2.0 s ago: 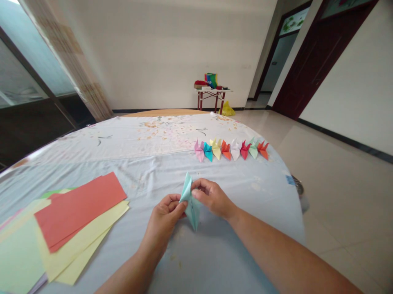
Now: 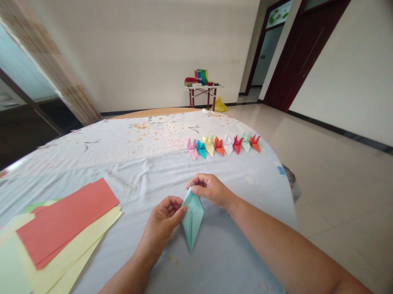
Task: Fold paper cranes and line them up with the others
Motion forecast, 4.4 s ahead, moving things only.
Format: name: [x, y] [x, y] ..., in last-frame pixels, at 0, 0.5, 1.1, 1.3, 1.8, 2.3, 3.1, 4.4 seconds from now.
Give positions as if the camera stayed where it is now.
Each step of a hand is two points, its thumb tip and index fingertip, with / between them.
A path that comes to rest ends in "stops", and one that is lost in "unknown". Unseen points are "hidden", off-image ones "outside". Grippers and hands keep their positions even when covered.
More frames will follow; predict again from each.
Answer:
light blue folded origami paper: [192, 216] [191, 214] [192, 216] [192, 217] [192, 220] [192, 222] [187, 213] [185, 212]
left hand: [190, 207]/[183, 206] [190, 207]/[183, 206] [190, 204]/[188, 206] [189, 204]/[190, 206] [190, 206]/[189, 209] [190, 206]/[190, 210] [184, 202]/[183, 202] [177, 216]/[185, 209]
right hand: [192, 189]/[188, 188] [186, 195]/[185, 193] [186, 196]/[186, 194] [186, 197]/[185, 195] [187, 197]/[184, 194] [187, 190]/[185, 191] [186, 191]/[187, 190] [185, 213]/[186, 193]

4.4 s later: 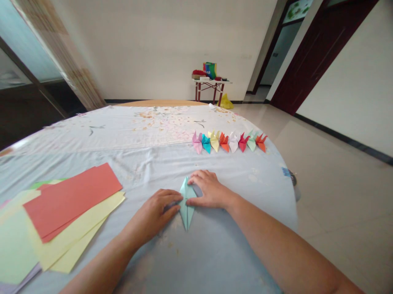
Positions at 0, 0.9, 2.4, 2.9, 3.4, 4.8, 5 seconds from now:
left hand: [179, 205]/[187, 200] [182, 217]/[189, 201] [181, 216]/[187, 198] [181, 217]/[188, 200] [182, 218]/[189, 201] [181, 215]/[191, 199] [179, 208]/[189, 194]
right hand: [187, 204]/[189, 185] [190, 203]/[189, 185] [191, 203]/[188, 186] [191, 203]/[188, 186] [191, 203]/[183, 180] [191, 204]/[187, 175] [191, 196]/[189, 182]

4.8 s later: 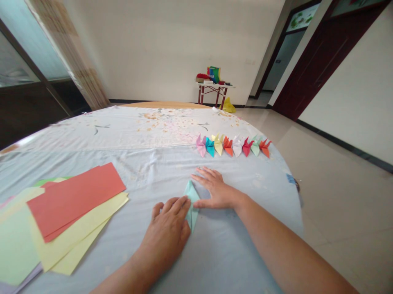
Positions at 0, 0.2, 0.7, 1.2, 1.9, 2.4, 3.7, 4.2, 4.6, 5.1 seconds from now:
light blue folded origami paper: [192, 203] [191, 205] [191, 205] [192, 207] [190, 204] [191, 205] [190, 207] [192, 210] [187, 205] [184, 216]
left hand: [185, 219]/[195, 202] [183, 211]/[193, 197] [186, 214]/[189, 199] [185, 223]/[188, 200] [177, 215]/[187, 198] [185, 217]/[189, 199] [184, 207]/[186, 196] [185, 209]/[187, 197] [186, 195]/[186, 200] [186, 195]/[187, 201]
right hand: [194, 207]/[191, 177] [195, 200]/[193, 185] [193, 200]/[189, 188] [192, 200]/[190, 187] [192, 230]/[187, 225] [194, 202]/[191, 201] [191, 199]/[191, 189] [194, 195]/[193, 190] [188, 187]/[188, 186] [186, 189]/[184, 193]

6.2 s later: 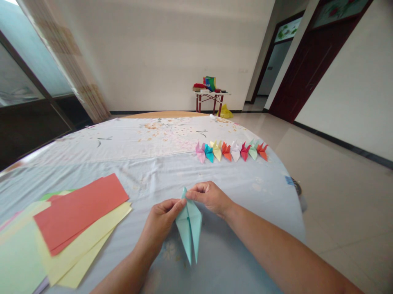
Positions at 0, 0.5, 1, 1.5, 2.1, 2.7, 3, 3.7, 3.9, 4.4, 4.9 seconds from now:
light blue folded origami paper: [189, 222] [187, 223] [188, 228] [187, 229] [192, 226] [188, 230] [190, 232] [188, 230] [190, 229] [185, 220] [185, 212]
left hand: [189, 201]/[190, 208] [188, 201]/[189, 208] [192, 205]/[190, 212] [191, 203]/[190, 214] [191, 204]/[193, 212] [192, 205]/[191, 213] [193, 209]/[191, 216] [193, 206]/[191, 215] [194, 207]/[192, 213] [187, 202]/[186, 203] [183, 199]/[182, 198]
right hand: [187, 196]/[185, 199] [186, 197]/[185, 200] [184, 201]/[186, 206] [193, 187]/[189, 195] [189, 198]/[189, 199] [188, 198]/[189, 199] [187, 204]/[188, 203] [191, 193]/[191, 195] [187, 203]/[190, 205] [188, 205]/[189, 203] [186, 207]/[185, 197]

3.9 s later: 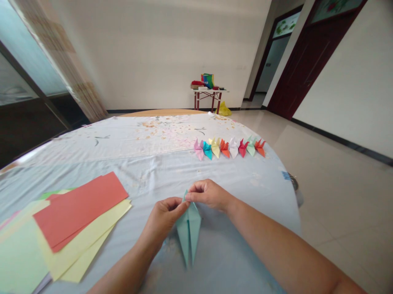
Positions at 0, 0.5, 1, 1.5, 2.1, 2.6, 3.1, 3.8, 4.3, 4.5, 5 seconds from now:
light blue folded origami paper: [189, 224] [184, 216] [184, 207] [185, 202] [187, 204] [187, 206] [187, 208] [190, 212] [195, 219] [193, 215] [191, 216]
left hand: [193, 202]/[191, 209] [186, 198]/[184, 199] [182, 195]/[181, 195] [184, 195]/[179, 186] [184, 196]/[181, 193] [185, 197]/[186, 203] [185, 197]/[185, 205] [191, 201]/[189, 208] [195, 207]/[193, 215] [193, 204]/[191, 213] [192, 202]/[191, 210]
right hand: [185, 199]/[188, 201] [187, 201]/[188, 199] [185, 203]/[183, 193] [186, 198]/[185, 183] [186, 191]/[187, 191] [185, 194]/[189, 195] [185, 194]/[189, 195] [184, 202]/[183, 201] [189, 184]/[190, 187] [194, 178]/[190, 181] [185, 192]/[193, 196]

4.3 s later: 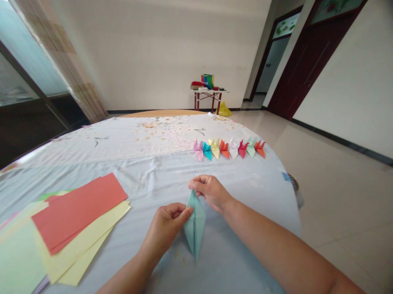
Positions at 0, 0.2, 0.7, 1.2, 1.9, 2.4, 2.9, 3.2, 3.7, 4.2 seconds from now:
light blue folded origami paper: [195, 221] [192, 217] [190, 218] [188, 217] [189, 223] [189, 221] [186, 215] [188, 206] [189, 203] [192, 199]
left hand: [194, 209]/[192, 217] [193, 206]/[190, 215] [191, 204]/[190, 212] [189, 204]/[187, 212] [194, 207]/[192, 213] [194, 207]/[193, 211] [189, 202]/[188, 208] [186, 199]/[191, 203] [186, 199]/[192, 200] [192, 202]/[193, 209]
right hand: [189, 186]/[190, 188] [193, 180]/[190, 183] [184, 193]/[192, 198] [185, 192]/[189, 196] [194, 177]/[194, 184] [184, 198]/[190, 202] [190, 185]/[191, 192] [188, 187]/[192, 191] [186, 193]/[188, 193] [190, 185]/[191, 190]

